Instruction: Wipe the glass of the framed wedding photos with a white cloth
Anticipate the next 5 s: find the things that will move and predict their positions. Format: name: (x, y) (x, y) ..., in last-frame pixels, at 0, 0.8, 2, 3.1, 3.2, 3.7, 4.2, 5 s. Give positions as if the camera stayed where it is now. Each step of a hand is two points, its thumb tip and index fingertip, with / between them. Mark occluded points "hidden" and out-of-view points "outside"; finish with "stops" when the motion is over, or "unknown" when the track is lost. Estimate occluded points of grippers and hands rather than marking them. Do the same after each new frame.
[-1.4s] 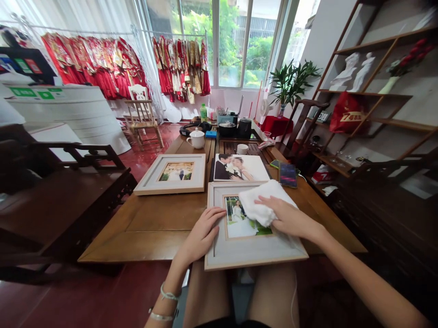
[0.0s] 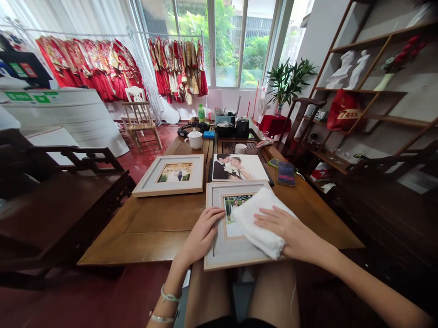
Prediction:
white cloth: (264, 220) (264, 210) (269, 195) (265, 203) (263, 190) (271, 245) (265, 232) (287, 212)
left hand: (216, 226)/(229, 215) (216, 226)/(229, 212) (222, 219)/(229, 204) (219, 221)/(232, 210) (219, 221)/(231, 207) (219, 221)/(231, 204) (223, 214)/(229, 207) (228, 219)/(231, 206)
right hand: (278, 240)/(255, 224) (276, 229)/(253, 213) (267, 214)/(251, 196) (272, 223)/(252, 205) (268, 208)/(252, 192) (290, 275)/(251, 248) (259, 260)/(242, 234) (295, 233)/(272, 212)

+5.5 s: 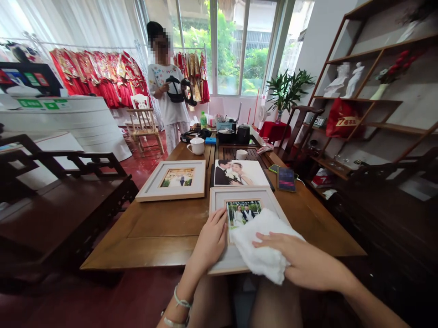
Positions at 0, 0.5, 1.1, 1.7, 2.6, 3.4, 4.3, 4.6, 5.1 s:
white cloth: (266, 242) (238, 197) (281, 196) (282, 230) (271, 215) (289, 241) (255, 259) (295, 245) (259, 246)
right hand: (286, 269)/(254, 246) (238, 210)/(227, 200) (285, 212)/(269, 197) (281, 247)/(262, 227) (279, 236)/(253, 215) (301, 263)/(267, 249) (275, 281)/(238, 281) (313, 265)/(277, 246) (266, 280)/(235, 251)

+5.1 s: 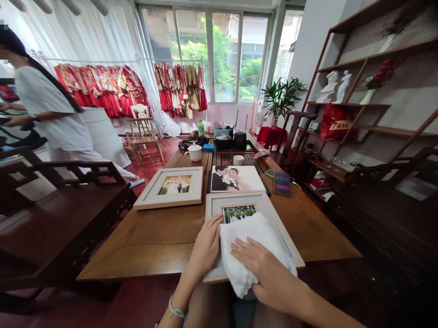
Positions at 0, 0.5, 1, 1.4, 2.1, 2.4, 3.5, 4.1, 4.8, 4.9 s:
white cloth: (253, 251) (268, 212) (227, 203) (271, 201) (270, 214) (266, 200) (273, 272) (254, 216) (255, 204) (254, 211)
right hand: (260, 285)/(230, 256) (266, 228)/(251, 211) (234, 219)/(216, 208) (276, 215)/(260, 203) (269, 231)/(254, 213) (265, 218)/(252, 202) (291, 311)/(255, 270) (257, 235)/(239, 215) (255, 220)/(239, 201) (251, 228)/(236, 207)

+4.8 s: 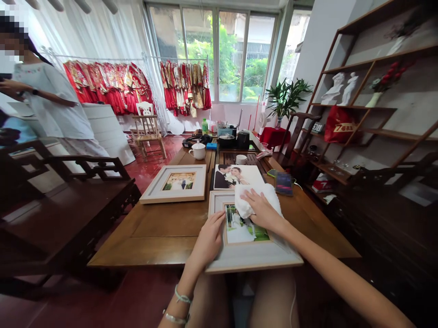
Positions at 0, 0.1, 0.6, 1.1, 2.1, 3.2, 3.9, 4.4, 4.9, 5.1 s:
white cloth: (257, 201) (255, 209) (248, 253) (259, 230) (272, 201) (261, 217) (268, 197) (263, 260) (260, 197) (260, 226)
right hand: (256, 217)/(241, 199) (252, 225)/(238, 204) (263, 275)/(230, 269) unknown

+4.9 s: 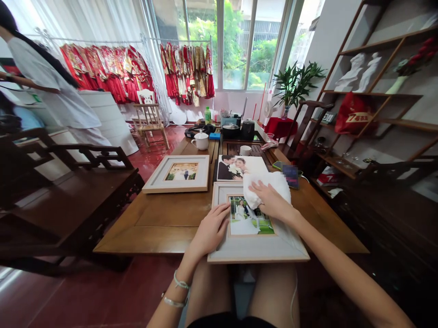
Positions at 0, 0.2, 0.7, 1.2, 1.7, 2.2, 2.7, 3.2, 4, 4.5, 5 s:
white cloth: (266, 190) (265, 219) (250, 248) (261, 211) (233, 190) (262, 191) (265, 236) (269, 191) (246, 199) (279, 229) (272, 195)
right hand: (265, 205)/(249, 189) (263, 238)/(244, 217) (275, 259)/(241, 267) (271, 221)/(254, 220) (236, 203)/(215, 191) (272, 207)/(255, 191) (283, 257)/(258, 243) (270, 209)/(253, 192) (250, 216)/(233, 204) (294, 243)/(266, 241) (275, 215)/(257, 200)

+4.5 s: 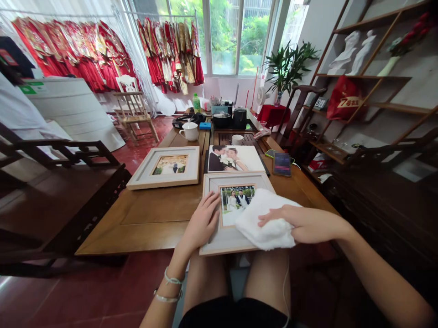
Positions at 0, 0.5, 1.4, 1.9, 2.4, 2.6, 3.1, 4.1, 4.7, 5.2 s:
white cloth: (270, 219) (264, 184) (266, 189) (278, 213) (270, 196) (268, 222) (263, 182) (255, 218) (267, 199) (236, 234)
right hand: (284, 231)/(257, 231) (267, 204)/(249, 190) (268, 207)/(252, 191) (289, 237)/(264, 215) (274, 219)/(253, 199) (284, 247)/(252, 224) (265, 202)/(249, 186) (268, 233)/(238, 214) (266, 222)/(251, 202) (227, 258)/(216, 242)

